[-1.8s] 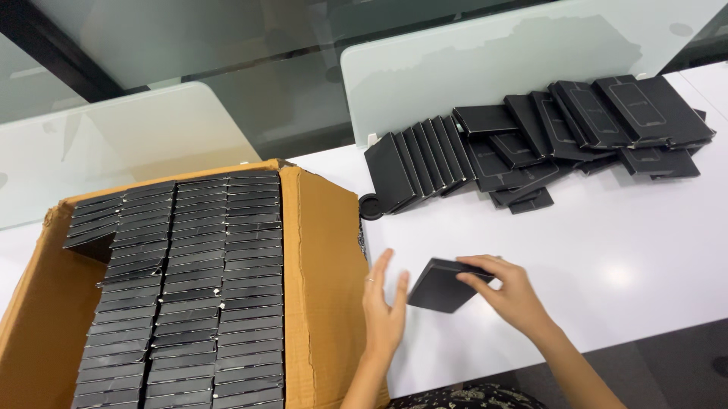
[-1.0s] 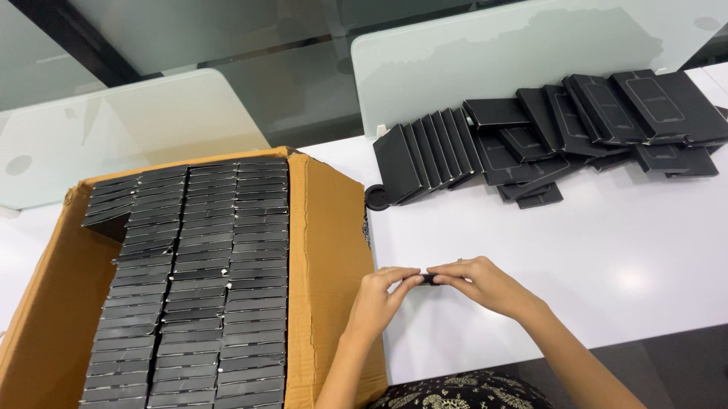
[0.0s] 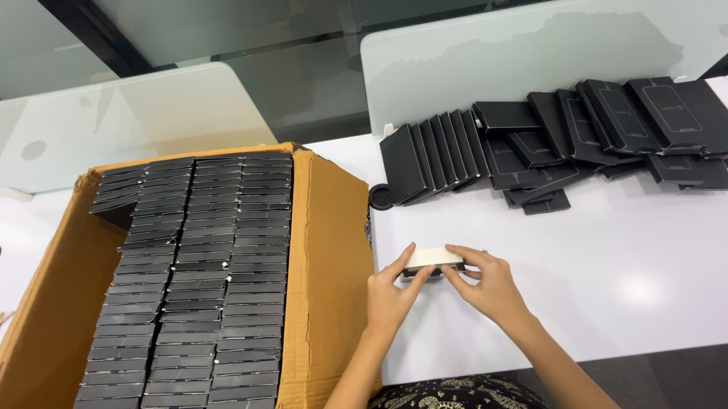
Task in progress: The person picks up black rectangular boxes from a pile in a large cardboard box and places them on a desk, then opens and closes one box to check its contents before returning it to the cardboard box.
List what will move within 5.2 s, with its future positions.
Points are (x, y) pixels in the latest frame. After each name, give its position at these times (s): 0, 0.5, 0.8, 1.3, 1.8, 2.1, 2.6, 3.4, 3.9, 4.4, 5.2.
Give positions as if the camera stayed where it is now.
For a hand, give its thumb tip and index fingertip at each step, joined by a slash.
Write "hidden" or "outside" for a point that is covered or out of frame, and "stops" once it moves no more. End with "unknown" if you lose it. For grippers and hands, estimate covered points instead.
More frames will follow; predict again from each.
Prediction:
slim black box: (431, 265) (427, 264) (423, 263) (425, 263) (423, 263) (420, 263) (424, 261) (422, 267) (420, 267) (422, 268) (373, 229)
left hand: (428, 269)/(411, 245) (413, 270)/(404, 245) (405, 268)/(400, 244) (392, 263)/(400, 260) (388, 263)/(402, 245) (395, 264)/(397, 241) (425, 265)/(403, 239) (405, 260)/(404, 250) (404, 263)/(403, 253) (409, 278)/(405, 266) (262, 272)/(241, 250)
right hand: (446, 269)/(446, 246) (461, 260)/(444, 247) (461, 262)/(447, 259) (462, 273)/(432, 269) (460, 273)/(425, 276) (457, 257)/(443, 241) (448, 261)/(444, 239) (449, 263)/(442, 254) (448, 259)/(438, 252) (450, 266)/(440, 258) (431, 210)/(438, 200)

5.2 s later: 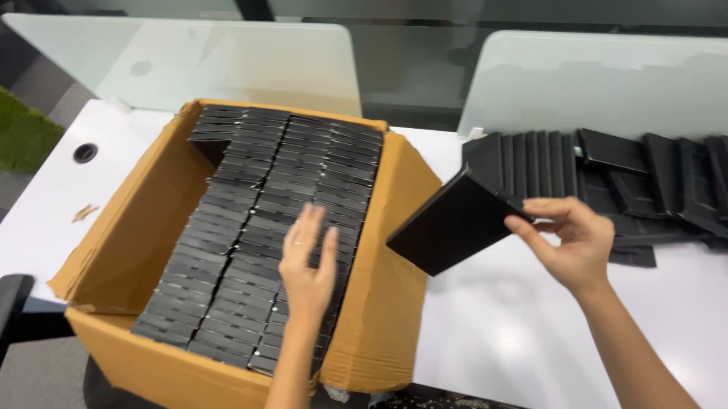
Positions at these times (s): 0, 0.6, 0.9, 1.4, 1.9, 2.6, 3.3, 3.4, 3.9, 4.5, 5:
slim black box: (457, 223) (198, 128) (145, 110) (186, 149) (204, 158) (199, 146) stops
slim black box: (482, 157) (482, 157) (482, 157) (482, 157) (482, 157) (482, 157) (482, 157) (482, 157) (470, 170) (492, 225) (505, 280)
left hand: (334, 234)/(319, 208) (190, 245)/(159, 234) (191, 242)/(179, 235) (179, 238)/(177, 238) (180, 237)/(177, 238) (239, 216)/(217, 197) (448, 217)/(450, 192) (446, 227)/(450, 196) (455, 238)/(461, 206) (495, 270)/(461, 222) (483, 282)/(478, 271)
right hand: (515, 220)/(527, 212) (280, 117)/(293, 111) (207, 94)/(219, 89) (210, 140)/(216, 134) (228, 152)/(234, 147) (312, 200)/(309, 176) (483, 213)/(494, 198) (485, 213)/(496, 198) (474, 212)/(490, 202) (509, 238)/(519, 225) (508, 285)/(507, 257)

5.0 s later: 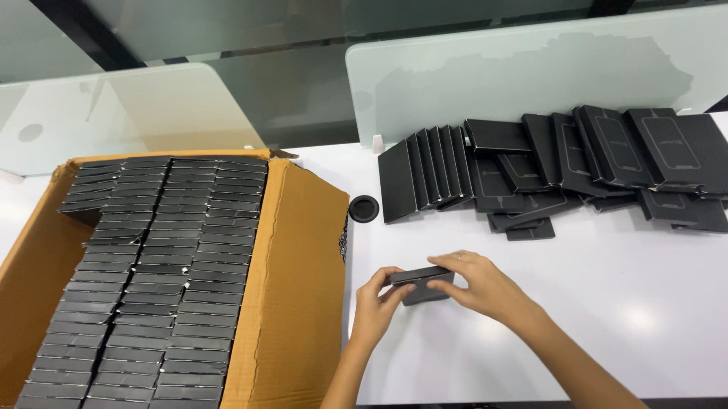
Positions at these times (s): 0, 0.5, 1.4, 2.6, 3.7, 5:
slim black box: (422, 284) (422, 292) (431, 283) (433, 285) (438, 284) (437, 290)
left hand: (412, 287)/(406, 276) (422, 297)/(421, 279) (425, 274)/(413, 264) (405, 295)/(425, 265) (429, 289)/(423, 262) (424, 287)/(426, 276)
right hand: (430, 287)/(427, 258) (439, 294)/(434, 285) (453, 279)/(453, 264) (477, 289)/(444, 288) (471, 279)/(459, 261) (466, 284)/(458, 272)

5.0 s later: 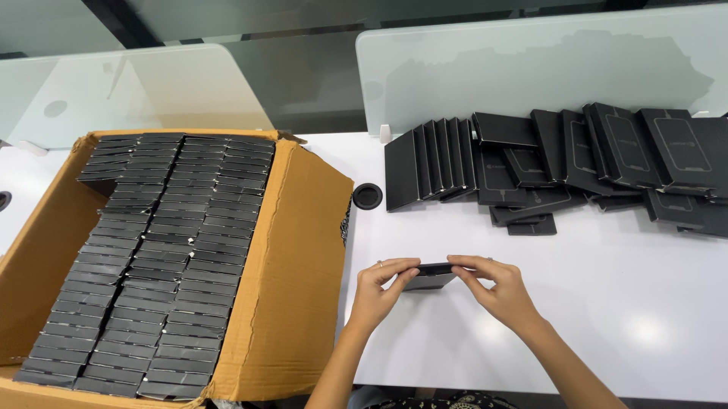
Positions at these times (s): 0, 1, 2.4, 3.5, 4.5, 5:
slim black box: (428, 276) (405, 268) (91, 183) (121, 198) (91, 190) (91, 190)
left hand: (415, 272)/(418, 262) (336, 276)/(305, 241) (65, 281)/(63, 275) (66, 279)/(66, 274) (319, 196)/(309, 171) (390, 231)/(394, 195)
right hand: (457, 273)/(450, 260) (452, 252)/(453, 239) (114, 171)/(122, 162) (148, 185)/(151, 173) (345, 205)/(357, 171) (414, 216)/(428, 204)

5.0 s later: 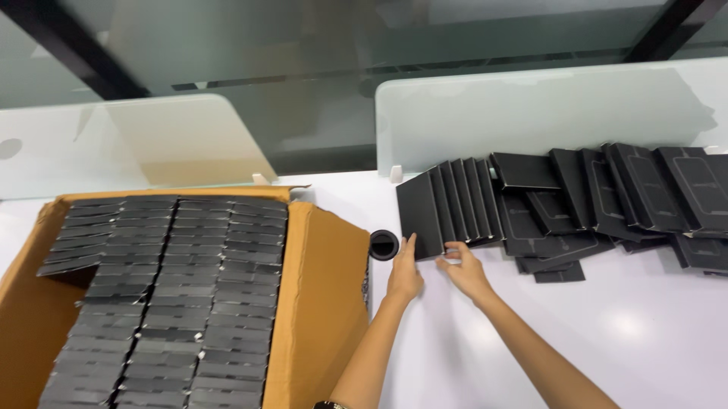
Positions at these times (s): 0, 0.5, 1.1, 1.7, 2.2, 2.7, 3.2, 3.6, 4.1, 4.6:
slim black box: (419, 215) (419, 229) (460, 293) (474, 347) (465, 362) (469, 366) (468, 363) (470, 357) (463, 349) (462, 348)
left hand: (412, 277)/(412, 236) (412, 257)/(396, 243) (426, 280)/(423, 265) (456, 346)/(427, 313) (452, 363)/(446, 344) (454, 364)/(448, 355) (443, 345)/(447, 338) (448, 352)/(445, 332) (446, 356)/(438, 329) (424, 355)/(434, 327)
right hand: (438, 260)/(448, 244) (445, 264)/(453, 250) (506, 308)/(501, 289) (500, 328)/(493, 309) (480, 358)/(469, 337) (483, 355)/(474, 346) (480, 348)/(468, 343) (475, 339)/(481, 330) (481, 345)/(473, 322) (502, 342)/(475, 342)

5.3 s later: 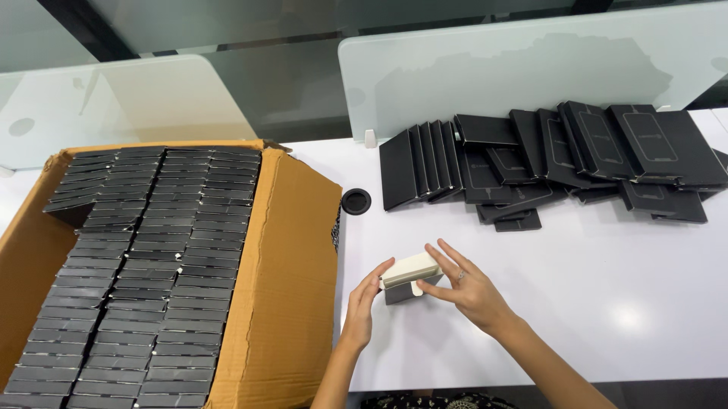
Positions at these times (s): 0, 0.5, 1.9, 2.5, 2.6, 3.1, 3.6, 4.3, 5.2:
slim black box: (411, 279) (411, 278) (413, 280) (414, 286) (413, 286) (414, 286) (412, 287) (216, 226) (39, 203)
left hand: (374, 278)/(391, 262) (386, 283)/(393, 264) (413, 280)/(399, 259) (404, 278)/(404, 267) (405, 280)/(405, 271) (403, 292)/(407, 276) (404, 299)/(393, 267) (121, 336)/(76, 325) (50, 315)/(20, 311)
right hand: (439, 284)/(415, 287) (444, 283)/(419, 282) (442, 270)/(434, 255) (440, 275)/(434, 265) (441, 277)/(434, 269) (435, 291)/(435, 280) (436, 288)/(437, 280) (281, 210)/(284, 195) (60, 183)/(62, 172)

